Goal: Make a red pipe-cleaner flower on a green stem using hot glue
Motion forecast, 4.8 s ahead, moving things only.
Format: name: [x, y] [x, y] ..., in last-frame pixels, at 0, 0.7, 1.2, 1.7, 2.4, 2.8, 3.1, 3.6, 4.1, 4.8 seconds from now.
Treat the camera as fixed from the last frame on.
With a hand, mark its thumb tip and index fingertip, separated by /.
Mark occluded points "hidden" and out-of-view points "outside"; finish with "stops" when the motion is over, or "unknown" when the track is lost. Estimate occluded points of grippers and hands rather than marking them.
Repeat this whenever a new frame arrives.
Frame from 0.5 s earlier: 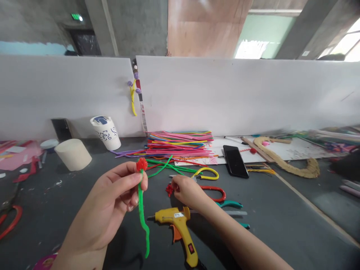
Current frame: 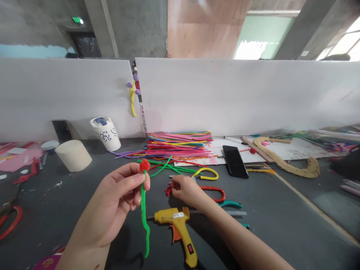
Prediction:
red pipe-cleaner flower on green stem: [143, 208] [168, 210] [175, 212] [176, 215] [177, 217] [179, 217] [180, 215] [182, 214] [181, 213] [182, 209]
small red pipe-cleaner piece: [170, 187] [187, 185] [185, 189] [182, 186] [183, 186] [183, 187] hidden hidden hidden hidden
left hand: [148, 174]/[145, 177] [174, 185]/[172, 187] [180, 186]/[179, 190] [183, 188]/[178, 192] [185, 190]/[179, 193] [185, 193]/[180, 197] [185, 190]/[180, 196] [186, 191]/[180, 196] [183, 193]/[179, 196] [182, 191]/[179, 194]
right hand: [167, 189]/[167, 182] [186, 185]/[191, 182] [187, 191]/[189, 196] [186, 185]/[188, 192] [186, 186]/[189, 193] [186, 184]/[190, 192] [189, 188]/[188, 190] [189, 187]/[186, 194] [189, 189]/[187, 193] [190, 188]/[187, 196]

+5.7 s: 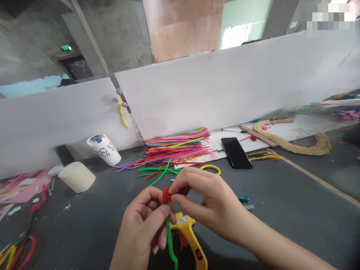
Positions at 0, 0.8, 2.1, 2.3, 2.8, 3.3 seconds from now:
red pipe-cleaner flower on green stem: [168, 226] [172, 226] outside outside outside [154, 269]
yellow hot glue gun: [186, 228] [186, 228] [184, 230] [181, 229] [204, 223] hidden
left hand: [172, 200]/[169, 205] [175, 198]/[171, 205] [141, 242]/[140, 247] [132, 246]/[132, 246] [142, 247]/[141, 259] [157, 241]/[156, 249]
right hand: [176, 196]/[174, 202] [172, 196]/[175, 198] [183, 236]/[199, 244] [185, 234]/[195, 242] [197, 240]/[193, 235] unknown

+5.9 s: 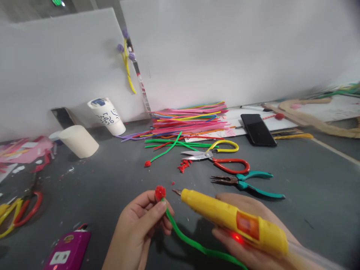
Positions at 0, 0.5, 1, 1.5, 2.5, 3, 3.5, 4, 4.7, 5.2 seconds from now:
red pipe-cleaner flower on green stem: [180, 234] [152, 232] [155, 226] [159, 223] [166, 226] [170, 228] [170, 229] [169, 229] [171, 238] [169, 230]
yellow hot glue gun: [237, 221] [197, 204] [194, 204] stops
small red pipe-cleaner piece: hidden hidden hidden [171, 180] [171, 198] [169, 201] [168, 200] hidden hidden hidden
left hand: [171, 199]/[168, 206] [155, 203]/[152, 217] [158, 199]/[155, 209] [158, 196]/[157, 199] [169, 203]/[167, 198] [173, 205]/[172, 203] [174, 207]/[172, 209] [172, 208]/[171, 205] [169, 222]/[168, 222] [173, 209]/[168, 212]
right hand: [209, 226]/[213, 235] [193, 212]/[191, 214] [186, 186]/[181, 187] [172, 182]/[168, 183] [177, 200]/[175, 202] [177, 199]/[175, 205] [175, 195]/[174, 206] [173, 198]/[175, 209] [175, 219]/[171, 227] [177, 202]/[174, 211]

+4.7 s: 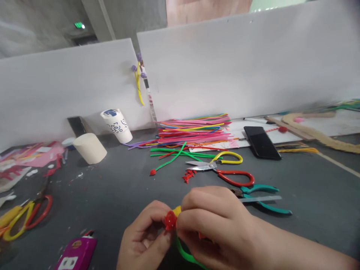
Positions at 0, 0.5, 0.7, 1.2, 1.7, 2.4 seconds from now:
red pipe-cleaner flower on green stem: [179, 245] [176, 239] [178, 239] [178, 240] [178, 239] [175, 242]
left hand: [178, 230]/[175, 230] [180, 218]/[175, 222] [181, 219]/[174, 225] [180, 218]/[175, 224] [182, 218]/[176, 223] [177, 218]/[171, 226]
right hand: [183, 228]/[179, 235] [184, 212]/[181, 220] [182, 212]/[181, 220] [179, 210]/[178, 219] [179, 211]/[178, 220] [182, 212]/[181, 218]

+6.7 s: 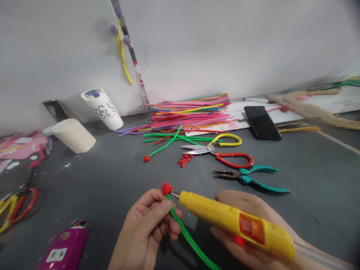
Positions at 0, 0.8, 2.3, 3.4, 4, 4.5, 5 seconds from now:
red pipe-cleaner flower on green stem: [182, 227] [163, 222] [182, 218] [182, 223] [182, 225] [183, 226] [184, 226]
yellow hot glue gun: [238, 224] [199, 193] [206, 204] stops
small red pipe-cleaner piece: hidden hidden [178, 177] [173, 185] [173, 188] hidden hidden
left hand: [175, 201]/[168, 207] [169, 198]/[166, 212] [171, 183]/[171, 184] [175, 191]/[173, 193] [179, 194]/[175, 199] [180, 197]/[175, 203] [182, 198]/[179, 203]
right hand: [215, 222]/[230, 241] [199, 188]/[215, 202] [186, 178]/[179, 175] [176, 184]/[180, 191] [177, 185]/[179, 193] [179, 186]/[179, 194] [180, 188]/[183, 197]

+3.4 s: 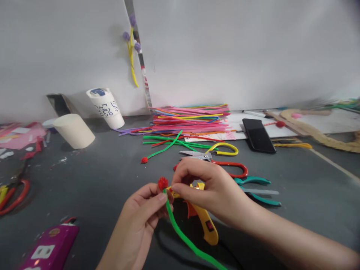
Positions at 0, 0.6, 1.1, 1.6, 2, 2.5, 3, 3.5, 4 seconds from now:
left hand: [171, 194]/[169, 196] [175, 198]/[170, 202] [176, 201]/[170, 206] [177, 202]/[174, 207] [172, 197]/[169, 200] [174, 203]/[174, 206] [174, 202]/[173, 203] [175, 202]/[174, 206] [173, 203]/[172, 208]
right hand: [173, 187]/[176, 194] [173, 188]/[176, 196] [176, 189]/[176, 197] [177, 191]/[178, 201] [181, 186]/[178, 188] [177, 194]/[176, 206] [177, 192]/[175, 198] [177, 195]/[172, 204] [173, 194]/[173, 203]

